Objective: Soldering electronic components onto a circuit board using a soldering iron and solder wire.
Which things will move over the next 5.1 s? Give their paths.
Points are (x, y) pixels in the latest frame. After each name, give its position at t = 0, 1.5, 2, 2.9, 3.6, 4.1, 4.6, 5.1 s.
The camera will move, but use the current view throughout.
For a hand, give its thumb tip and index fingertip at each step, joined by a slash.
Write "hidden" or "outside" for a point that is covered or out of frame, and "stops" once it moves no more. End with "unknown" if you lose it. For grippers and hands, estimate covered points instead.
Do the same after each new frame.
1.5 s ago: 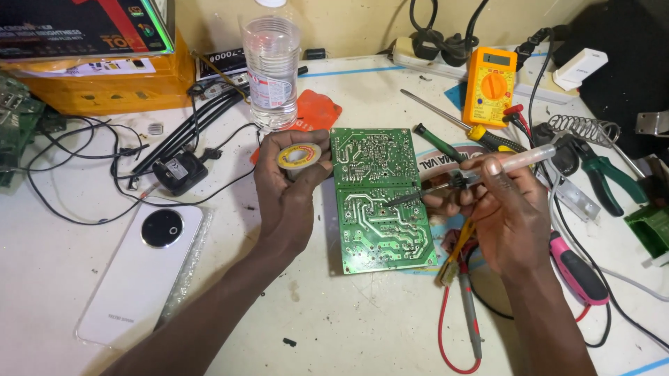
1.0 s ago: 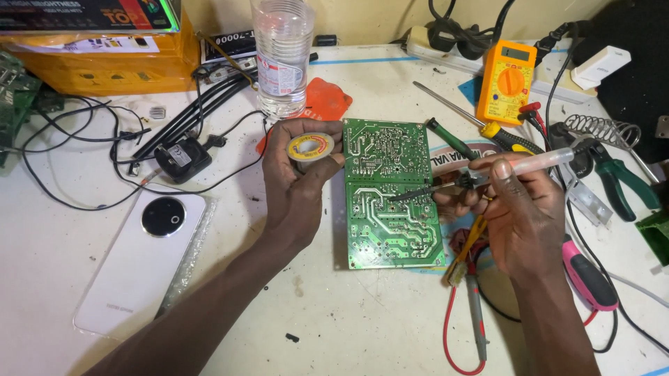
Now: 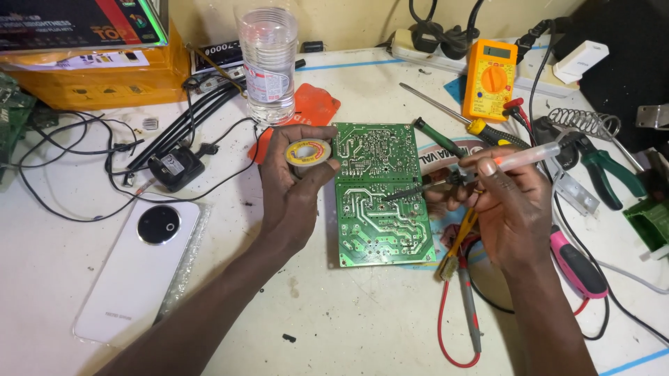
green and yellow circuit board: (383, 194) (398, 154) (459, 124) (429, 140) (419, 148) (414, 139) (382, 170) (385, 176)
soldering iron with translucent handle: (476, 172) (465, 192) (576, 168) (546, 164) (542, 167) (528, 163) (446, 209) (470, 186)
solder wire spool with yellow label: (307, 156) (301, 156) (313, 149) (297, 142) (284, 135) (295, 137) (277, 135) (280, 135)
left hand: (337, 163)/(323, 137) (333, 161)/(314, 136) (355, 149)/(336, 137) (354, 137)/(320, 124) (345, 133)/(310, 119) (344, 134)/(314, 121) (314, 147)/(298, 125) (315, 143)/(298, 121)
right hand: (483, 164)/(473, 162) (425, 203)/(432, 166) (561, 153)/(543, 125) (532, 162)/(529, 137) (528, 166)/(526, 150) (497, 172)/(510, 156) (421, 226)/(411, 207) (433, 209)/(432, 182)

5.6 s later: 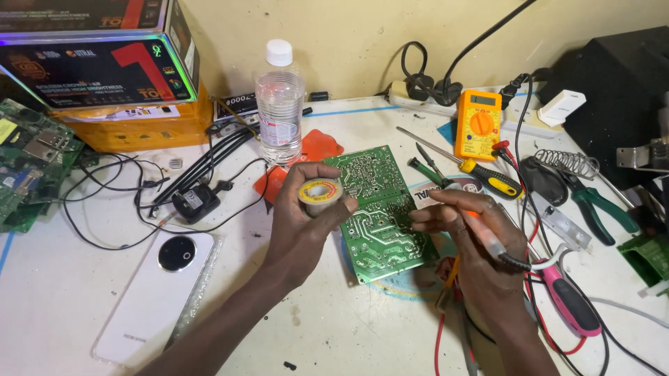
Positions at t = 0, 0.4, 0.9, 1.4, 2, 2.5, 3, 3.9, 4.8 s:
soldering iron with translucent handle: (470, 218) (464, 217) (436, 230) (443, 224) (471, 215) (474, 219) (486, 218) (463, 224) (453, 224)
solder wire spool with yellow label: (319, 194) (327, 204) (357, 229) (340, 215) (326, 201) (331, 204) (336, 209) (335, 209) (343, 214)
left hand: (354, 201)/(336, 178) (356, 217)/(344, 185) (380, 248)/(375, 210) (360, 230)/(353, 196) (346, 214)/(337, 183) (352, 213)/(343, 185) (359, 221)/(351, 189) (353, 222)/(350, 188) (353, 228)/(354, 191)
right hand: (445, 212)/(434, 196) (424, 221)/(432, 202) (392, 243)/(406, 215) (416, 228)/(414, 205) (475, 207)/(468, 197) (475, 212)/(477, 207) (486, 211)/(490, 206) (462, 217)/(461, 213) (452, 217)/(455, 216)

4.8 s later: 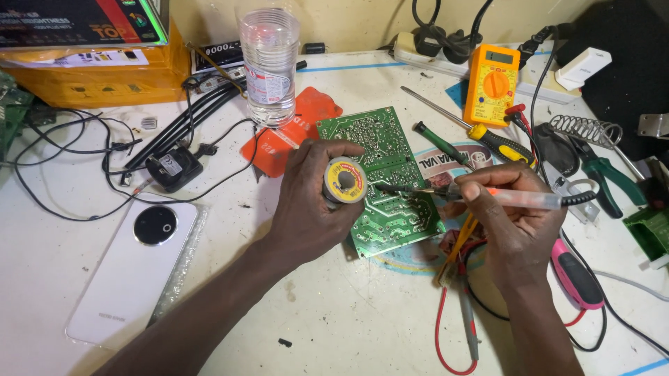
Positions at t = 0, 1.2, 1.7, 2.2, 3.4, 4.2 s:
soldering iron with translucent handle: (468, 194) (466, 210) (468, 207) (468, 206) (520, 183) (465, 212)
solder wire spool with yellow label: (344, 182) (347, 182) (339, 178) (345, 181) (328, 169) (328, 168)
left hand: (355, 198)/(358, 156) (356, 201)/(362, 158) (356, 193)/(352, 154) (359, 196)/(358, 157) (351, 177)/(340, 144) (348, 179)/(341, 147)
right hand: (468, 186)/(470, 186) (463, 200)/(471, 201) (463, 197)/(472, 201) (464, 195)/(472, 198) (524, 170)/(534, 173) (453, 206)/(461, 200)

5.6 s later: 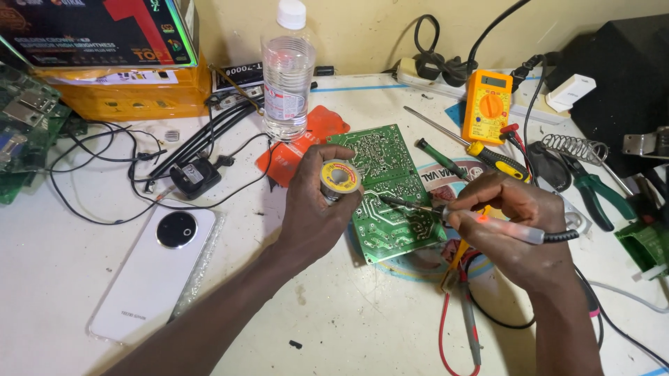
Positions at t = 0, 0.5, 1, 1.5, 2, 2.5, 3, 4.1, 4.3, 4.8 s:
soldering iron with translucent handle: (464, 217) (455, 212) (494, 183) (493, 182) (474, 202) (462, 211) (459, 216) (467, 212) stops
solder wire spool with yellow label: (340, 179) (338, 180) (340, 178) (341, 180) (350, 187) stops
left hand: (358, 190)/(352, 159) (354, 192)/(350, 160) (355, 191)/(351, 159) (359, 190)/(353, 159) (362, 203)/(361, 165) stops
right hand: (452, 217)/(456, 213) (445, 216)/(442, 210) (483, 180)/(491, 172) (474, 173)/(485, 170) (466, 199)/(474, 190) (454, 209)/(454, 204) (450, 216)/(447, 208) (456, 206)/(460, 204) stops

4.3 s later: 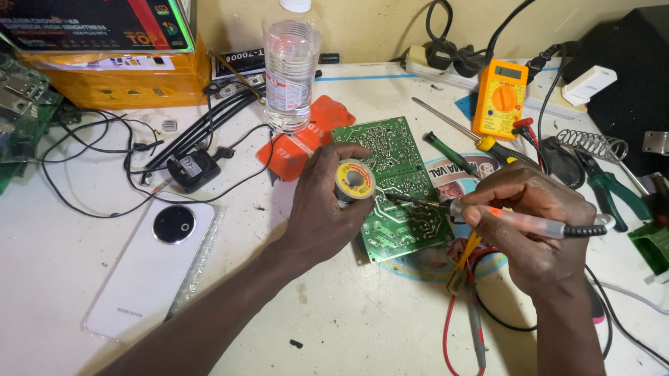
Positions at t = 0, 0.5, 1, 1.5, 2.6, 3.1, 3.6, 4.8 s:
soldering iron with translucent handle: (478, 212) (477, 211) (482, 213) (475, 216) (506, 187) (486, 201) (480, 208) (480, 217)
right hand: (467, 206)/(472, 208) (465, 205)/(470, 207) (472, 209)/(478, 206) (464, 208)/(469, 209) (502, 161)/(514, 192) (473, 206)/(490, 193) (468, 213)/(483, 200) (463, 224)/(476, 209)

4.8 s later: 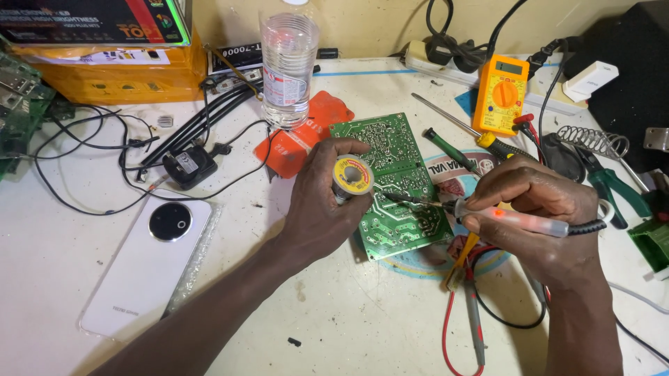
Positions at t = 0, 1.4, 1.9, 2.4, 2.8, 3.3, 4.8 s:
soldering iron with translucent handle: (480, 214) (489, 210) (497, 206) (527, 171) (521, 172) (500, 188) (489, 199)
right hand: (463, 221)/(476, 206) (472, 213)/(488, 200) (483, 211)/(501, 194) (548, 149)/(546, 167) (517, 174)/(524, 163) (498, 192)/(504, 175) (488, 206)/(493, 189)

